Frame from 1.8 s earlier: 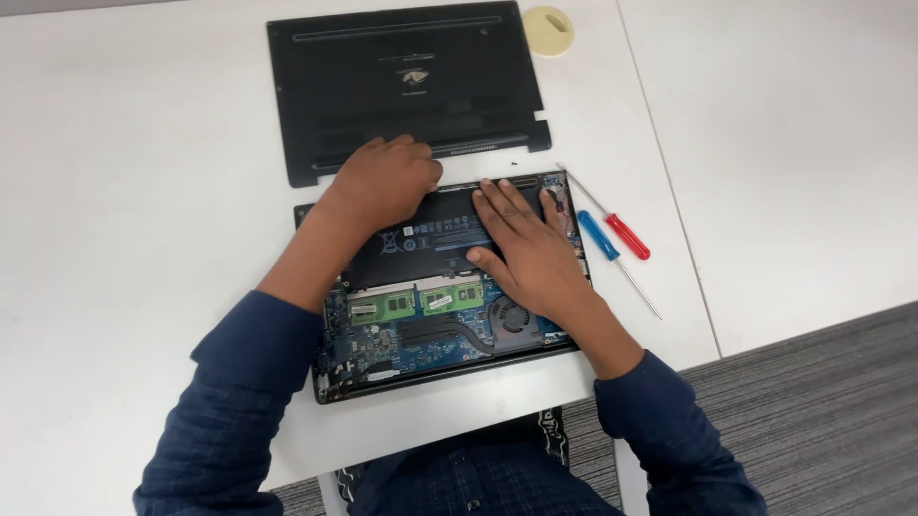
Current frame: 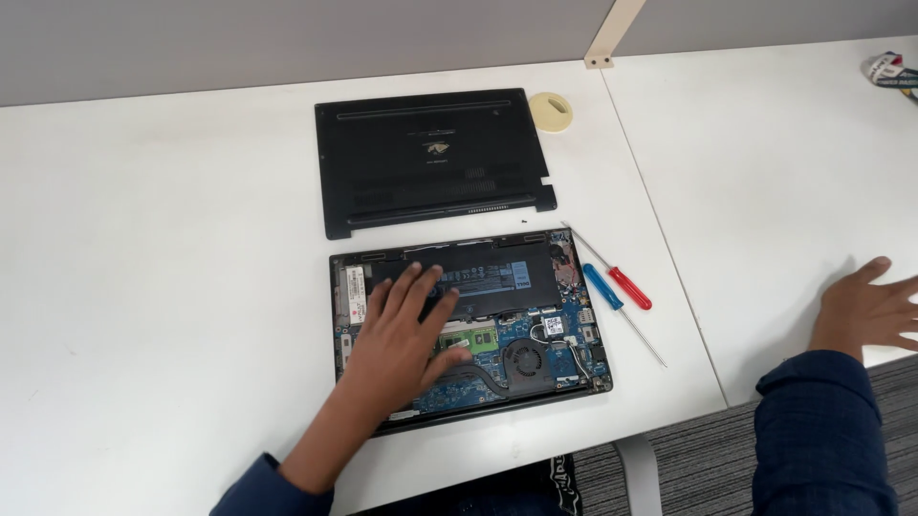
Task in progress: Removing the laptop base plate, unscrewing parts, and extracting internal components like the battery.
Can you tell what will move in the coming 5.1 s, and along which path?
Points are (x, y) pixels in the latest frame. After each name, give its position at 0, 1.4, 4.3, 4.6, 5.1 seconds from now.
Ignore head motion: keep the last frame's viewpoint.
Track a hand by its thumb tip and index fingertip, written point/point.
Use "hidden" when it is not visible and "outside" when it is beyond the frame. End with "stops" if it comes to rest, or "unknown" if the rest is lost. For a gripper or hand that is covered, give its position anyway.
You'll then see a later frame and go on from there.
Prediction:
left hand: (470, 352)/(449, 294) (384, 359)/(346, 332) (390, 357)/(353, 328) (391, 356)/(356, 330) (396, 355)/(361, 327)

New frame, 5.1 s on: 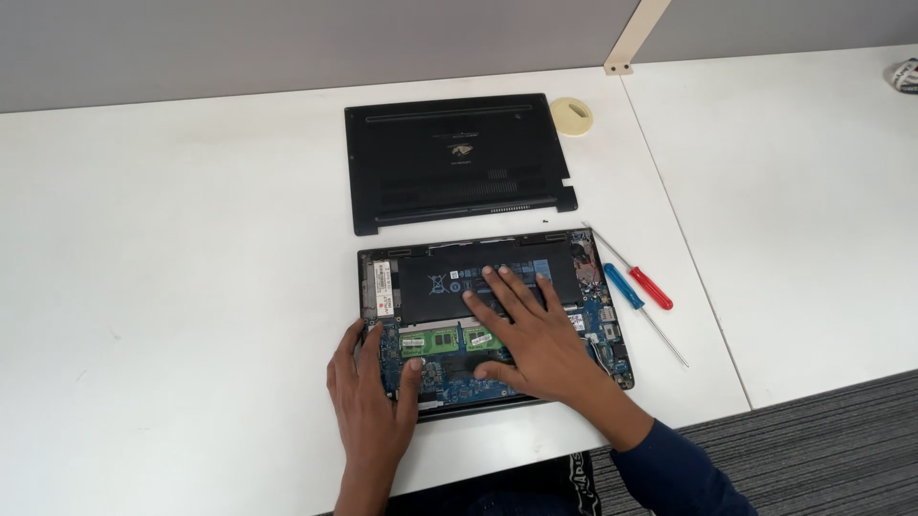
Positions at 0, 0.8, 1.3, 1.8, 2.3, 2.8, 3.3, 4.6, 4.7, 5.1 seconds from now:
blue-handled screwdriver: (638, 305) (638, 305) (638, 305) (638, 305) (638, 305) (638, 305) (638, 305) (622, 305) (624, 308) (657, 295)
left hand: (411, 360)/(377, 332) (411, 361)/(379, 334) (410, 360)/(378, 337) (407, 362)/(378, 339) (406, 363)/(377, 338) (406, 363)/(378, 337) (405, 363)/(376, 337) (399, 368)/(377, 337) (429, 376)/(403, 345) (455, 394)/(428, 353)
right hand: (476, 370)/(474, 291) (485, 359)/(490, 285) (490, 349)/(494, 286) (490, 348)/(492, 288) (489, 342)/(492, 287) (490, 339)/(492, 287) (496, 330)/(501, 282) (619, 315)/(638, 310) (616, 317)/(634, 310) (645, 301)/(663, 286)

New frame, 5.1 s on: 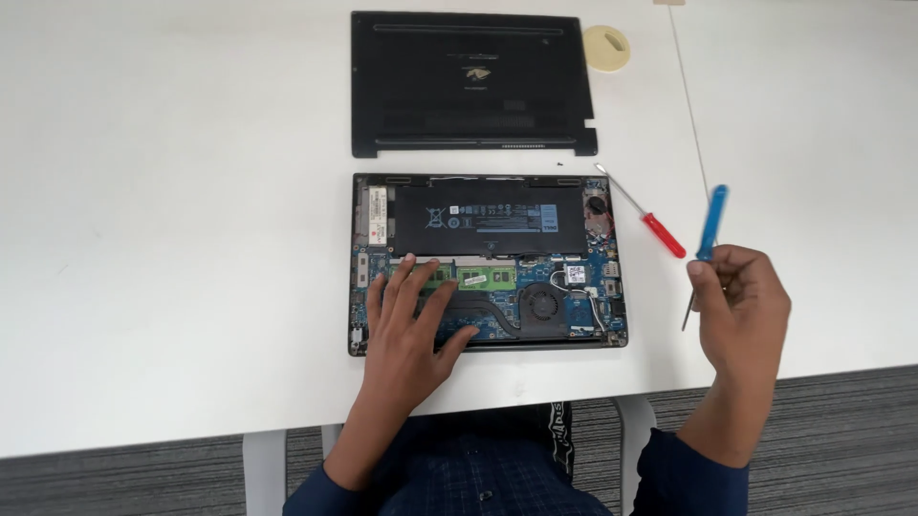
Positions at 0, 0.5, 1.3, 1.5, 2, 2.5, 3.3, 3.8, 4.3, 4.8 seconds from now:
blue-handled screwdriver: (704, 258) (550, 258) (432, 294) (438, 291) (495, 270) (587, 222) (579, 234) (549, 218) (400, 241) (382, 241)
opened laptop with exposed internals: (486, 262) (486, 262) (486, 262) (486, 262) (497, 277) (501, 283) (496, 285) (485, 279) stops
left hand: (472, 331)/(449, 288) (371, 304)/(349, 281) (368, 306)/(348, 280) (368, 309)/(348, 281) (374, 297)/(357, 274) (421, 275)/(399, 229) (418, 275)/(404, 223) (384, 284)/(376, 249) (384, 277)/(393, 257) (400, 270)/(407, 260)
right hand: (688, 262)/(711, 250) (549, 255)/(573, 249) (427, 305)/(420, 280) (434, 304)/(427, 282) (487, 275)/(482, 258) (588, 229)/(583, 217) (580, 246)/(574, 232) (551, 233)/(556, 204) (427, 250)/(448, 200) (411, 253)/(415, 201)

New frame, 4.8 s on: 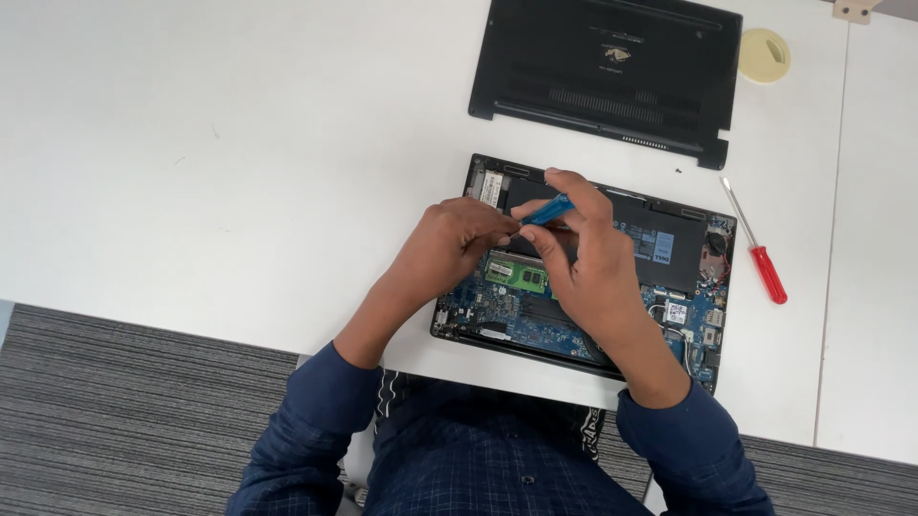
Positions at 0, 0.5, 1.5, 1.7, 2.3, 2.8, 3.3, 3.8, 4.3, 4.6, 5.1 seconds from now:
blue-handled screwdriver: (528, 219) (528, 221) (518, 228) (519, 227) (519, 230) (512, 232) (508, 239) (505, 244) (521, 231) (513, 234) (509, 236)
left hand: (504, 238)/(514, 230) (503, 239)/(514, 229) (497, 241)/(504, 234) (500, 240)/(505, 231) (504, 243)/(510, 233) (503, 244)/(510, 233) (503, 246)/(493, 245) (499, 250)/(501, 244) (510, 246)/(514, 238) (513, 246)/(511, 234) (510, 247)/(495, 239)
right hand: (530, 229)/(558, 176) (529, 230)/(556, 180) (520, 240)/(535, 187) (520, 238)/(536, 192) (518, 229)/(526, 199) (510, 236)/(514, 209) (506, 242)/(500, 219) (507, 255)/(487, 230) (507, 239)/(514, 204) (523, 229)/(510, 203) (513, 236)/(514, 213)

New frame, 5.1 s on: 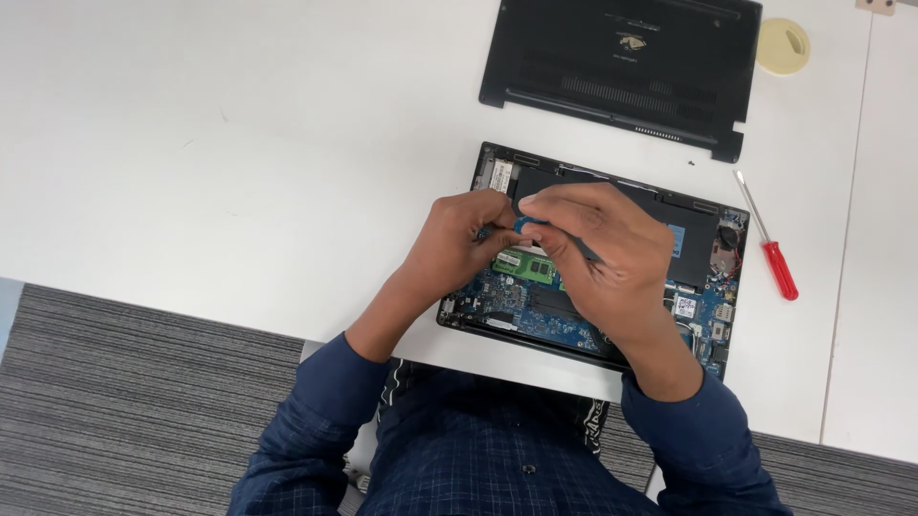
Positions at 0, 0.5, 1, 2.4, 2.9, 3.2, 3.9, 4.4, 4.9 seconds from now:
left hand: (520, 236)/(506, 228) (523, 232)/(508, 227) (518, 232)/(505, 226) (523, 242)/(516, 235) (520, 244)/(519, 238) (520, 241)/(515, 234) (522, 242)/(500, 236) (492, 236)/(501, 226) (493, 241)/(502, 233)
right hand: (526, 225)/(528, 201) (521, 229)/(528, 209) (521, 225)/(526, 205) (530, 234)/(536, 207) (535, 232)/(540, 204) (525, 236)/(542, 211) (523, 239)/(566, 208) (550, 221)/(555, 200) (563, 222)/(564, 204)

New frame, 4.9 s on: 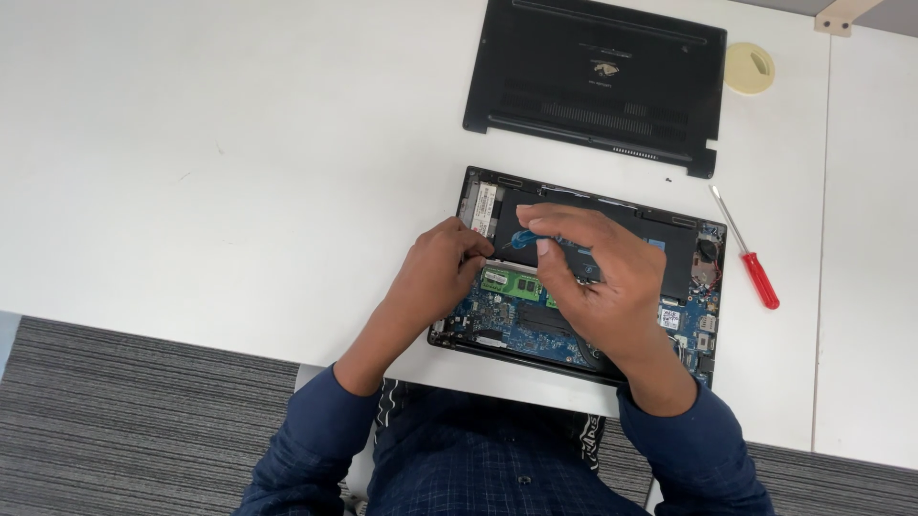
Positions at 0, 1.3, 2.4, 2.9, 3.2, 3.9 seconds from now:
blue-handled screwdriver: (516, 241) (645, 238) (684, 270) (552, 249) (554, 250) (618, 254)
left hand: (481, 259)/(489, 251) (485, 254)/(475, 252) (480, 248)/(480, 255) (467, 247)/(489, 256) (470, 248)/(490, 258) (485, 254)/(484, 249)
right hand: (540, 237)/(540, 220) (703, 225)/(733, 209) (738, 238)/(735, 212) (579, 254)/(584, 225) (580, 252)/(585, 224) (662, 248)/(669, 223)

